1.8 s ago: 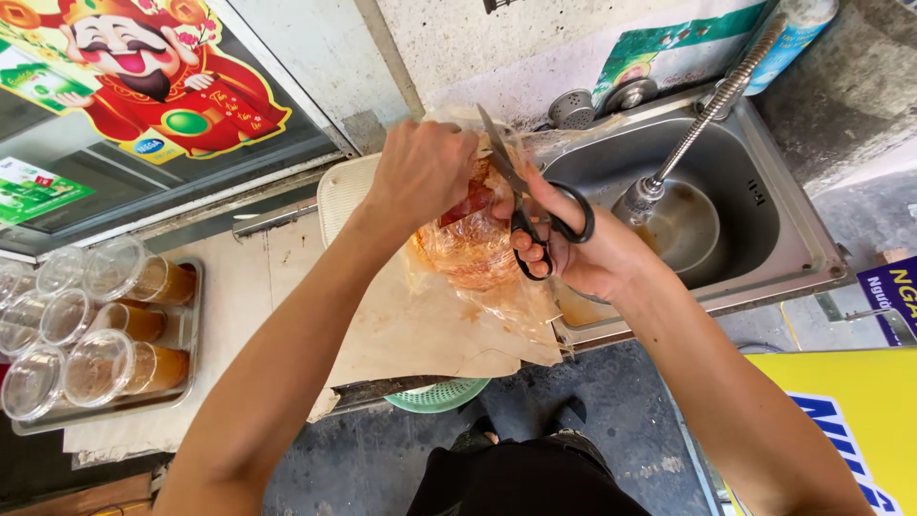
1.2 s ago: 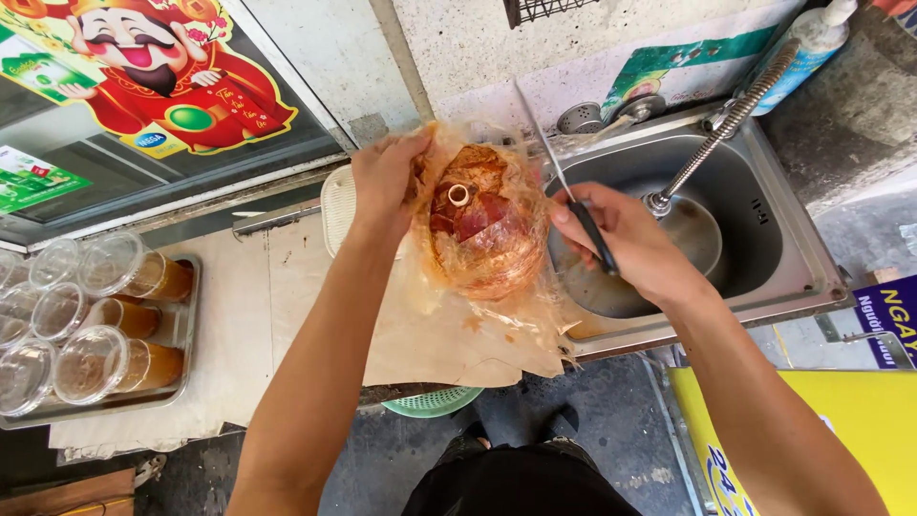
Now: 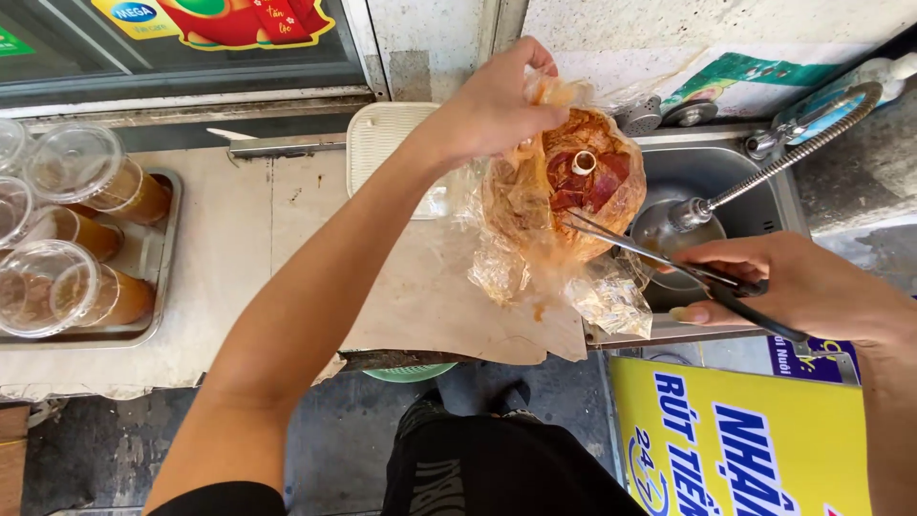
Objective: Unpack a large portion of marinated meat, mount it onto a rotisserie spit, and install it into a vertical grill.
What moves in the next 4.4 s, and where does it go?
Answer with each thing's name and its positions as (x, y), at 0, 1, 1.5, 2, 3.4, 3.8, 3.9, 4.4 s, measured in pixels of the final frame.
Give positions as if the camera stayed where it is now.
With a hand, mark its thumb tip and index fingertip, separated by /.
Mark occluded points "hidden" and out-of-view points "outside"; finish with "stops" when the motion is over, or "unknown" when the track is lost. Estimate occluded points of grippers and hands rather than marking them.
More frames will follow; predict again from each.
black-handled scissors: (688, 269) (693, 242) (686, 247) (656, 310) (611, 127) (634, 142) (632, 141) (624, 148)
marinated meat stack: (580, 179) (580, 179) (580, 179) (580, 179) (555, 196) (563, 197) (561, 198) (551, 188)
orange-stained plastic bag: (533, 193) (549, 250) (540, 249) (549, 254) (516, 201) (484, 173) (481, 168) (475, 152)
left hand: (565, 119)/(549, 78) (502, 251)/(559, 214) (500, 244)/(535, 235) (508, 258)/(523, 261) (492, 263)/(488, 220) (449, 224)/(438, 195) (440, 218)/(434, 189) (428, 198)/(439, 160)
right hand: (683, 319)/(674, 267) (708, 292)/(696, 229) (737, 280)/(686, 226) (651, 356)/(651, 307) (588, 157)/(631, 119) (602, 161)/(643, 132) (599, 160)/(637, 128) (584, 166)/(617, 135)

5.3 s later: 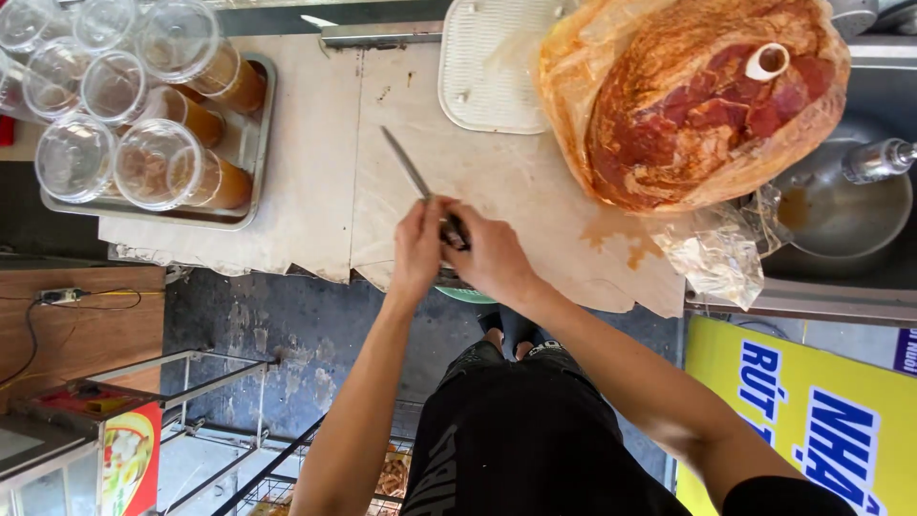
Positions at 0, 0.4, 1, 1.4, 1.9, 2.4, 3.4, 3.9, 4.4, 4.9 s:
black-handled scissors: (433, 204) (378, 186) (389, 172) stops
marinated meat stack: (709, 103) (709, 103) (709, 103) (709, 103) (703, 100) (699, 93) (718, 110) (731, 105) (705, 112) (705, 112)
orange-stained plastic bag: (580, 93) (580, 93) (580, 93) (580, 93) (616, 12) outside (610, 24) (604, 27) (628, 75) (639, 6)
crumpled clear plastic wrap: (719, 251) (719, 251) (751, 223) (695, 237) stops
left hand: (436, 203)/(454, 206) (382, 166)/(385, 180) (551, 112)/(541, 62) (585, 84)/(551, 23) (584, 79)/(560, 20) (608, 65)/outside (794, 92)/(815, 60) (794, 83)/(828, 50) (707, 31)/outside (611, 30)/outside
right hand: (446, 236)/(455, 207) (554, 260)/(565, 215) (821, 208)/(832, 192) (696, 170)/(824, 132) (734, 185)/(799, 160) (734, 140)/(768, 163) (828, 156)/(807, 165) (843, 136)/(816, 128) (832, 135)/(778, 135) (837, 141)/(868, 122)

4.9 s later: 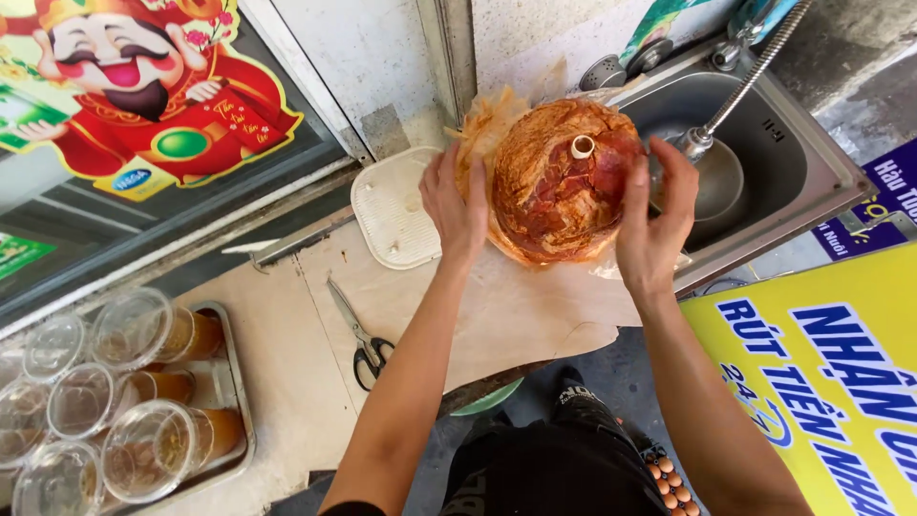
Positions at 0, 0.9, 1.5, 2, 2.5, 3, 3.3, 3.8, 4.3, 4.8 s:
marinated meat stack: (565, 179) (615, 153) (600, 147) (547, 151) (526, 154) (523, 170) (529, 171) (574, 158) (552, 200) (539, 217)
orange-stained plastic bag: (484, 143) (517, 177) (545, 212) (545, 212) (630, 184) (610, 211) (586, 231) (584, 246) (599, 247) (592, 249)
white square plastic lid: (398, 209) (398, 209) (398, 209) (398, 209) (398, 209) (398, 209) (398, 209) (398, 209) (398, 209) (420, 262)
left hand: (477, 165)/(450, 147) (476, 118)/(467, 171) (519, 97)/(490, 85) (553, 59)/(532, 58) (488, 61)/(473, 64) (444, 118)/(437, 124) (448, 121)/(439, 131) (527, 120)/(500, 119) (486, 232)/(467, 228) (441, 279)/(424, 264)
right hand: (651, 166)/(659, 145) (680, 86)/(684, 80) (638, 63)/(638, 60) (632, 141)/(628, 119) (635, 193)/(639, 155) (624, 213)/(645, 144) (621, 214)/(643, 141) (656, 193)/(655, 128) (643, 189)/(617, 125) (612, 180)/(585, 150)

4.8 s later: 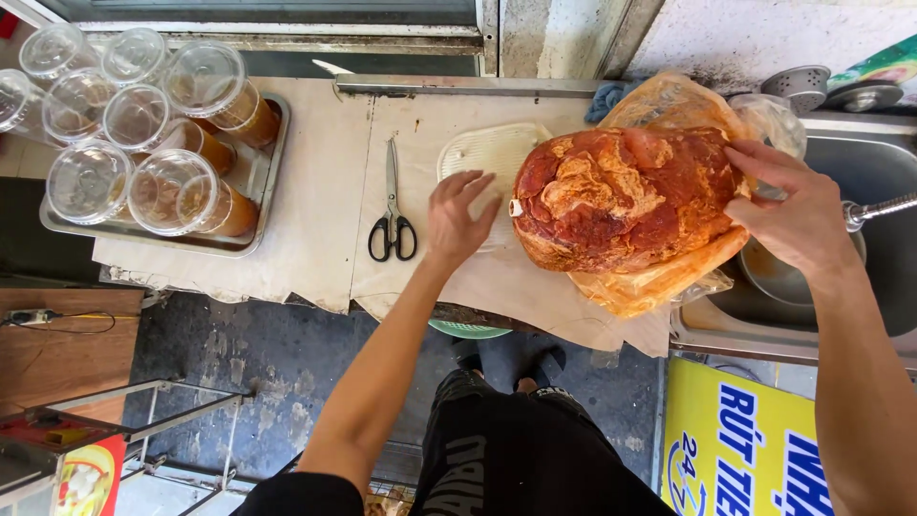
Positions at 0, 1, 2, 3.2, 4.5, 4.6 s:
marinated meat stack: (628, 198) (612, 193) (594, 186) (579, 161) (584, 177) (589, 178)
orange-stained plastic bag: (659, 258) (643, 259) (643, 259) (632, 266) (613, 274) (613, 274)
white square plastic lid: (487, 172) (370, 150) stops
white foam block: hidden hidden (711, 142) (728, 190) (703, 183) (703, 183)
left hand: (498, 198)/(490, 175) (520, 154)/(521, 139) (488, 157)/(497, 145) (585, 123)/(590, 83) (584, 172)/(585, 102) (585, 173)/(586, 104)
right hand: (732, 203)/(729, 154) (720, 189)/(728, 144) (711, 185)/(719, 132) (740, 218)/(735, 192) (688, 242)/(688, 223) (701, 239)/(702, 219)

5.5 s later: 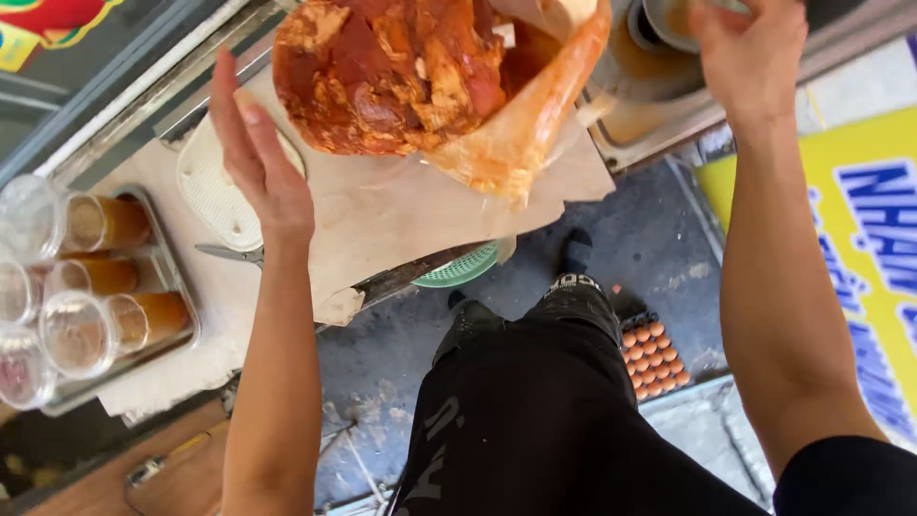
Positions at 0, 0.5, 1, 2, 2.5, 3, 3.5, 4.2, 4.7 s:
marinated meat stack: (390, 72) (390, 72) (390, 72) (390, 72) (364, 57) (364, 47) (355, 54) (337, 84) (337, 84)
orange-stained plastic bag: (523, 122) (523, 122) (523, 122) (523, 122) (523, 122) (523, 122) (523, 122) (523, 122) (507, 102)
metal spit with round base: hidden hidden hidden (628, 328) (837, 184) (812, 53) (710, 65) (698, 111) (620, 96)
left hand: (259, 109)/(240, 61) (364, 255)/(387, 249) (373, 272)/(389, 236) (305, 211)/(324, 212) (238, 78)/(265, 71) (243, 57)/(260, 58) (236, 40)/(259, 43) (302, 145)/(318, 154) (461, 158)/(452, 157)
right hand: (707, 13)/outside (567, 254)/(572, 238) (410, 203)/(407, 199) (584, 311)/(579, 307) (720, 114)/(715, 110) (742, 13)/(732, 25) (572, 42)/(567, 55) (830, 156)/(799, 126) (705, 84)/(676, 91)

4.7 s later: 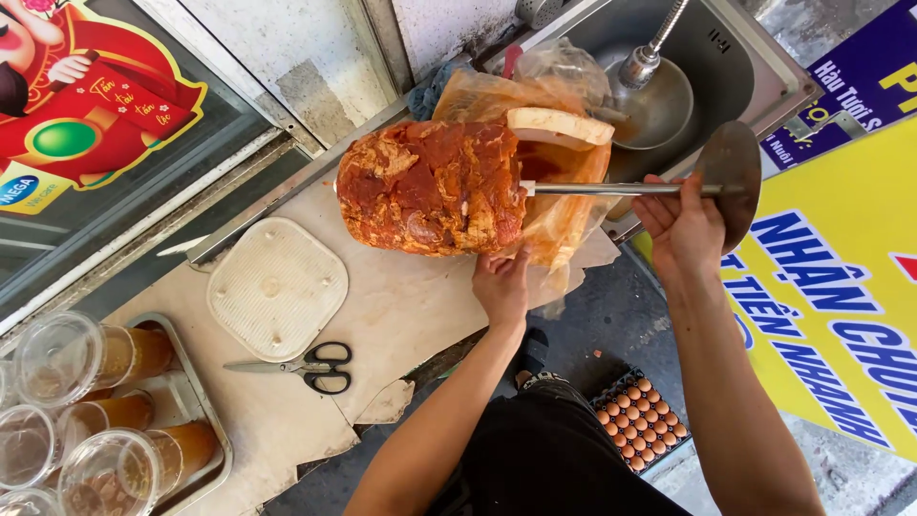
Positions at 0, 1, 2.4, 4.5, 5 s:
marinated meat stack: (430, 188) (430, 188) (394, 228) hidden hidden
orange-stained plastic bag: (552, 201) (526, 128) (526, 128) hidden hidden
metal spit with round base: (638, 189) (544, 238) (418, 238) hidden hidden
left hand: (526, 245)/(512, 246) (267, 223)/(281, 214) (274, 17)/(287, 83) outside outside
right hand: (700, 177)/(678, 183) (554, 259)/(544, 245) (488, 298)/(491, 264) unknown

